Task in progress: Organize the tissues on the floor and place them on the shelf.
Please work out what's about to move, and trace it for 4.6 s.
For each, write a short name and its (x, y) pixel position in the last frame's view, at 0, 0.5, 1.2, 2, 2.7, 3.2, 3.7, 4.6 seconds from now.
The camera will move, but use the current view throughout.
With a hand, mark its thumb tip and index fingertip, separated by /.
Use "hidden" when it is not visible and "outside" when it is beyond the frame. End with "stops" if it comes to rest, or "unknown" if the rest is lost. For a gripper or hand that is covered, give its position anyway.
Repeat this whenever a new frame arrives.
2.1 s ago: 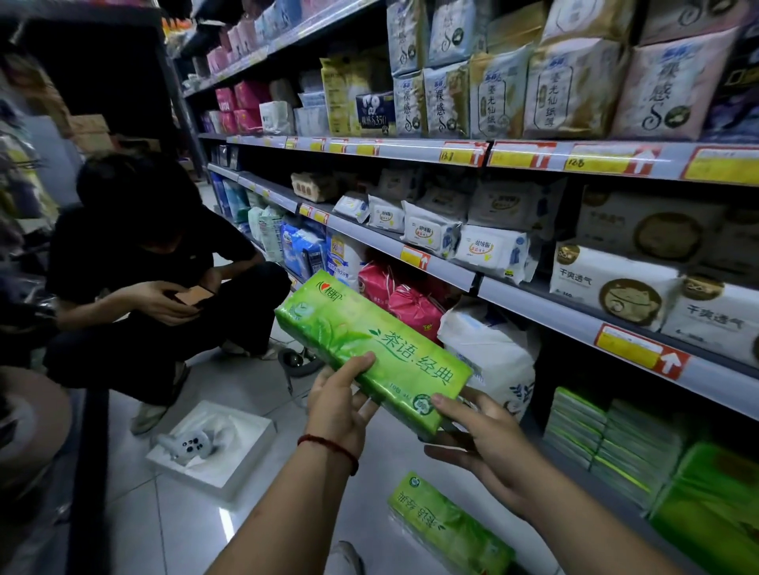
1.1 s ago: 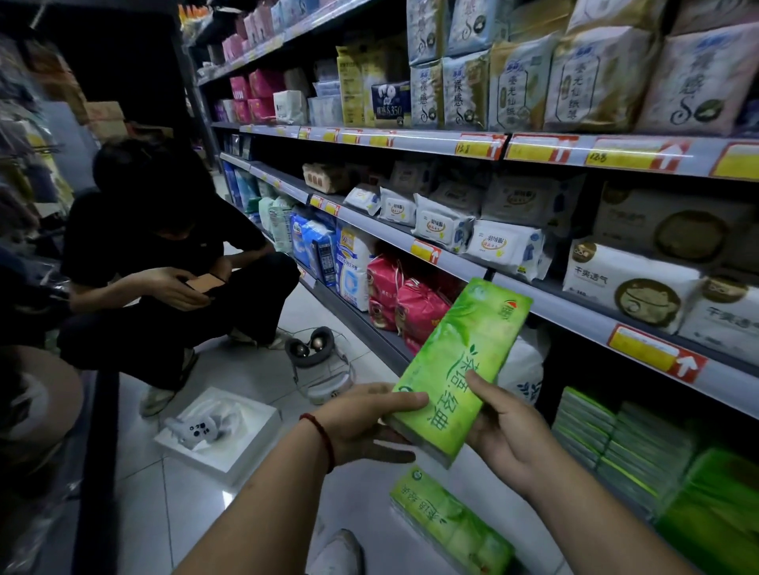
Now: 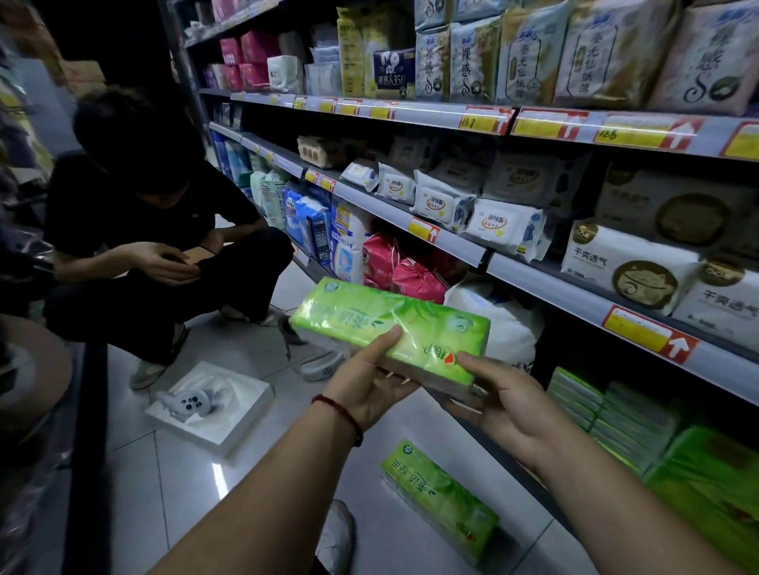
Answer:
green tissue pack: (389, 334) (411, 340) (476, 326) (444, 345) (510, 381) (561, 383) (578, 375) (586, 370)
left hand: (406, 336)/(409, 339) (409, 352)/(409, 341) (412, 333)/(408, 328) (377, 324)/(383, 332) (482, 386)/(469, 397) (541, 388)/(529, 389) (566, 367)/(562, 373) (554, 385)/(572, 389)
right hand: (450, 357)/(444, 359) (446, 364)/(441, 367) (477, 348)/(476, 346) (528, 345)/(521, 349) (520, 378)/(516, 379) (565, 390)/(563, 397) (587, 385)/(594, 392) (586, 398)/(585, 390)

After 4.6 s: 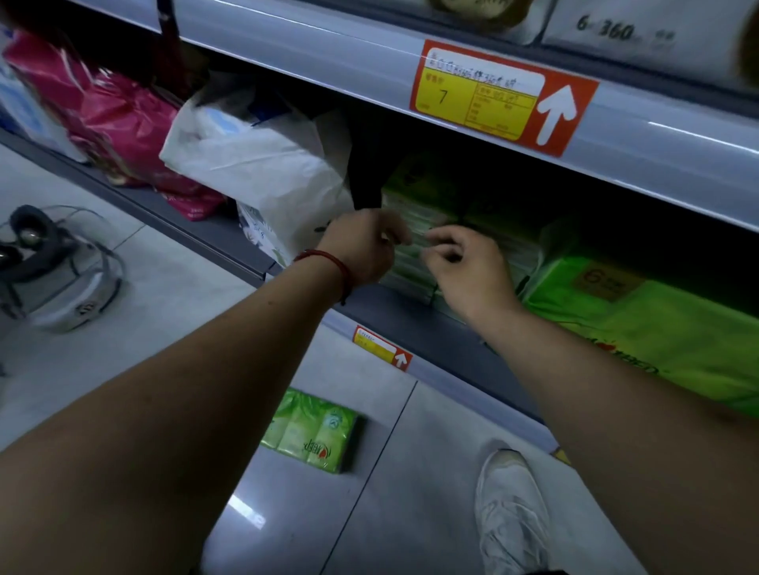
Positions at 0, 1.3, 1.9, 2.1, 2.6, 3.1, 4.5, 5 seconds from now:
green tissue pack: (302, 429) (283, 420) (276, 397) (241, 367) outside outside (80, 344) (409, 268)
left hand: (379, 244)/(406, 242) (223, 440)/(252, 376) (218, 429)/(246, 353) (179, 419)/(198, 311) unknown
right hand: (424, 251)/(423, 239) (291, 456)/(313, 390) (298, 447)/(308, 372) (288, 429)/(286, 326) (158, 503)/(195, 170) outside/(178, 264) (31, 442)/(188, 307) (415, 300)/(465, 244)

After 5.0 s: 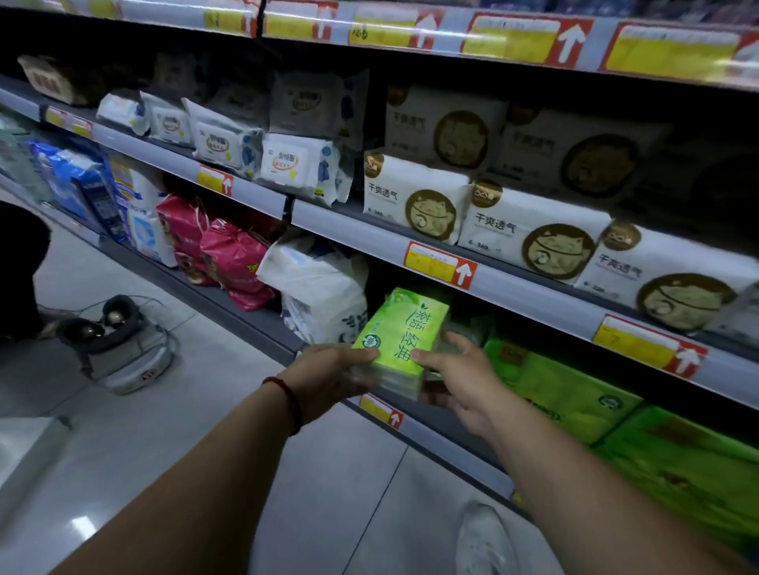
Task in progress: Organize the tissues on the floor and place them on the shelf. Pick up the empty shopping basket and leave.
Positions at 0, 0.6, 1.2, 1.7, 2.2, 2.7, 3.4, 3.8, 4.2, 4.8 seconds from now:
green tissue pack: (401, 338) (455, 320) (459, 315) (469, 323) (469, 323) (469, 323) hidden hidden hidden hidden
left hand: (378, 356)/(382, 360) (442, 346)/(425, 319) (431, 341)/(425, 316) (439, 379)/(414, 339) (609, 428)/(563, 342) outside outside outside outside unknown
right hand: (403, 352)/(430, 328) (450, 347)/(451, 343) (451, 338)/(464, 332) (488, 379)/(509, 346) (634, 411)/(681, 361) outside unknown

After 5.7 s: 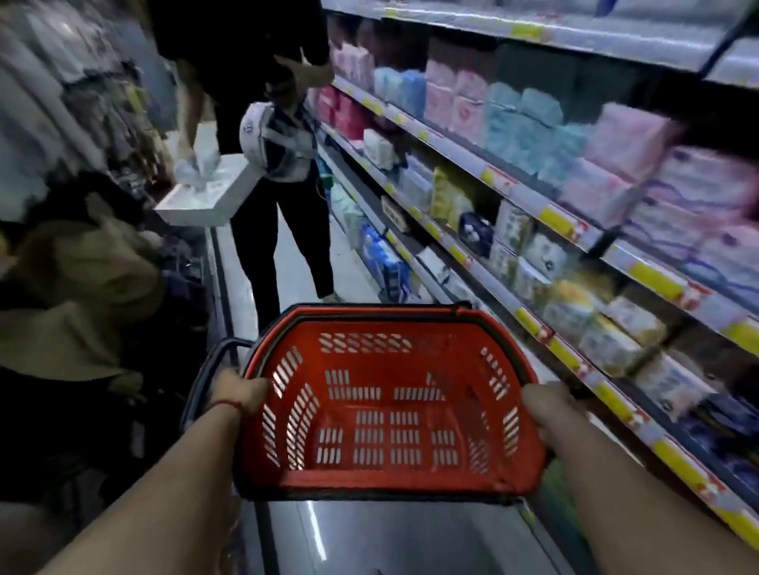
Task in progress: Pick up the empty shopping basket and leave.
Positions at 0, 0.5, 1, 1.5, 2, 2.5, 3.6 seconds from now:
red shopping basket: (389, 403) (313, 237) (270, 163) (237, 121) (234, 107) (223, 108) (241, 162)
left hand: (271, 382)/(262, 382) (220, 247)/(212, 253) (199, 183)/(190, 187) (190, 132)/(185, 142) (199, 121)/(192, 127) (194, 123)/(189, 127) (222, 172)/(211, 178)
right hand: (524, 396)/(534, 395) (405, 217)/(414, 221) (335, 139)/(342, 144) (293, 112)/(301, 119) (278, 102)/(284, 110) (264, 107)/(265, 108) (269, 163)/(272, 164)

